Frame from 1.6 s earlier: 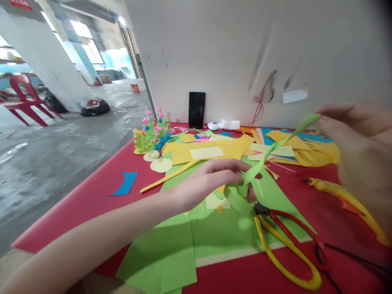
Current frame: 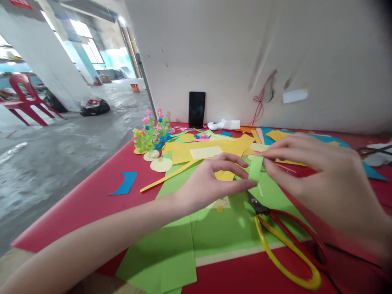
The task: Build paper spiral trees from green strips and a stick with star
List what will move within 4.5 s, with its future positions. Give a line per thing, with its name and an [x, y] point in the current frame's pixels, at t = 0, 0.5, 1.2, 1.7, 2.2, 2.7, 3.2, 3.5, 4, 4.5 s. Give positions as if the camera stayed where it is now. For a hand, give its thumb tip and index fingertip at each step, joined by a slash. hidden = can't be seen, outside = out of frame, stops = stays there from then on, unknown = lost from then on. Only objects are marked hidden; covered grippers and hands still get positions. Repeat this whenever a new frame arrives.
curled light green paper strip: [255, 169] [262, 158] [257, 170] [280, 174] [284, 192] [282, 166] [281, 147] [265, 167] [253, 182] [251, 175]
left hand: [259, 184]/[250, 186] [248, 181]/[254, 177] [258, 188]/[252, 192] [269, 221]/[266, 218] [230, 230]/[256, 279] outside [252, 220]/[265, 233] [235, 177]/[240, 178] [250, 173]/[259, 173] [256, 183]/[252, 170]
right hand: [267, 158]/[263, 165] [279, 149]/[275, 154] [269, 156]/[268, 163] [288, 138]/[283, 140] [297, 133]/[292, 136] unknown

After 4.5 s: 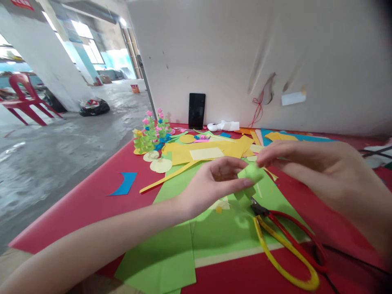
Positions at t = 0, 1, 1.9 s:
curled light green paper strip: [250, 176] [256, 175] [248, 187]
left hand: [255, 184]/[251, 171] [233, 156]/[245, 150] [254, 178]/[268, 176]
right hand: [272, 162]/[262, 168] [275, 169]/[276, 172] [258, 170]/[261, 175]

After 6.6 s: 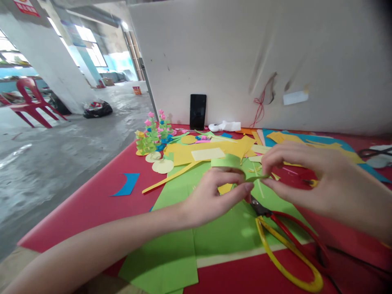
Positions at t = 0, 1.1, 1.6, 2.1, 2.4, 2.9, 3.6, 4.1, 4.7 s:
curled light green paper strip: [236, 166] [265, 195] [269, 199] [264, 189] [264, 191] [258, 201] [254, 208] [272, 262] [248, 208]
left hand: [255, 184]/[250, 203] [264, 203]/[266, 221] [267, 206]/[270, 221] [251, 192]/[251, 204] [219, 186]/[214, 203] [194, 194]/[194, 200] [221, 217]/[240, 205] [250, 254]/[245, 262] [178, 203]/[182, 205]
right hand: [262, 180]/[265, 175] [279, 195]/[277, 194] [276, 198]/[279, 203] [295, 193]/[294, 194] [330, 204]/[327, 206] [342, 212]/[334, 207] [310, 239]/[308, 243] [319, 275]/[289, 269] [329, 224]/[325, 222]

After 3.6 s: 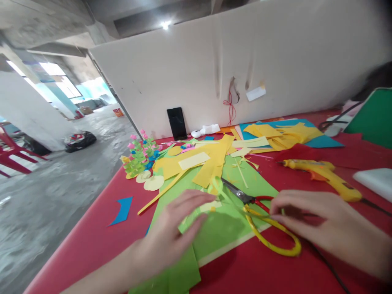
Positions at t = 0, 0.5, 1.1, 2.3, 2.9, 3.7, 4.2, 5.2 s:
curled light green paper strip: [233, 200] [246, 241] [229, 202] [259, 222] [239, 165] [208, 170] [211, 186] [214, 153]
left hand: [203, 216]/[216, 201] [231, 240]/[231, 249] [169, 215]/[174, 216] [154, 198]/[155, 185] [158, 204]/[164, 194] [206, 198]/[203, 173] [200, 184]/[205, 162] [215, 169]/[216, 158]
right hand: [274, 213]/[276, 217] [272, 239]/[257, 242] [290, 196]/[289, 196] [299, 186]/[297, 184] [286, 137]/[287, 132] [238, 134]/[234, 131] [234, 160]/[221, 168] [235, 153]/[228, 142]

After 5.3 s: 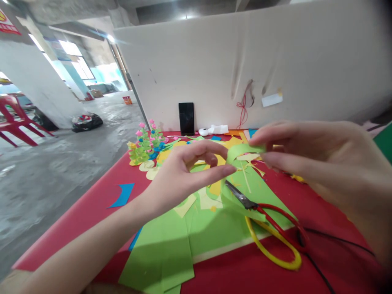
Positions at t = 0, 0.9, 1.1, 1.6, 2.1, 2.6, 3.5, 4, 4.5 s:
curled light green paper strip: [235, 152] [219, 186] [214, 181] [229, 183] [242, 208] [229, 223] [216, 208] [230, 201] [227, 210]
left hand: [235, 169]/[231, 160] [197, 209]/[191, 204] [195, 199]/[194, 190] [194, 199]/[201, 177] [220, 226]/[222, 192] [213, 190]/[233, 195] [229, 227]/[232, 199] [225, 215]/[231, 196] [219, 213]/[233, 209]
right hand: [260, 151]/[255, 142] [241, 172]/[238, 174] [240, 173]/[237, 174] [249, 164]/[239, 163] [248, 170]/[243, 170] [243, 175]/[238, 173] [240, 179]/[237, 177] [251, 186]/[240, 171] [254, 199]/[250, 203]

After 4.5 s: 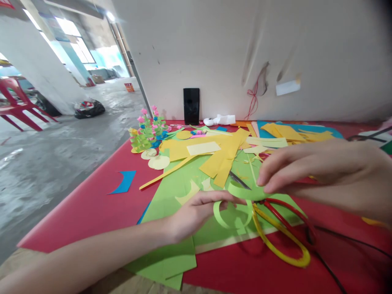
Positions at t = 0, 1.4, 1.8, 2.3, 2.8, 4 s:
curled light green paper strip: [238, 204] [236, 207] [228, 214] [225, 217] [222, 213] [216, 224]
left hand: [226, 206]/[241, 202] [232, 224]/[243, 199] [237, 217]/[244, 198] [236, 205]/[242, 211] [231, 206]/[235, 223] [227, 216]/[229, 259]
right hand: [275, 194]/[270, 199] [270, 176]/[264, 170] [248, 194]/[240, 196] [246, 195]/[242, 202] [241, 188]/[231, 185] [267, 223]/[273, 226]

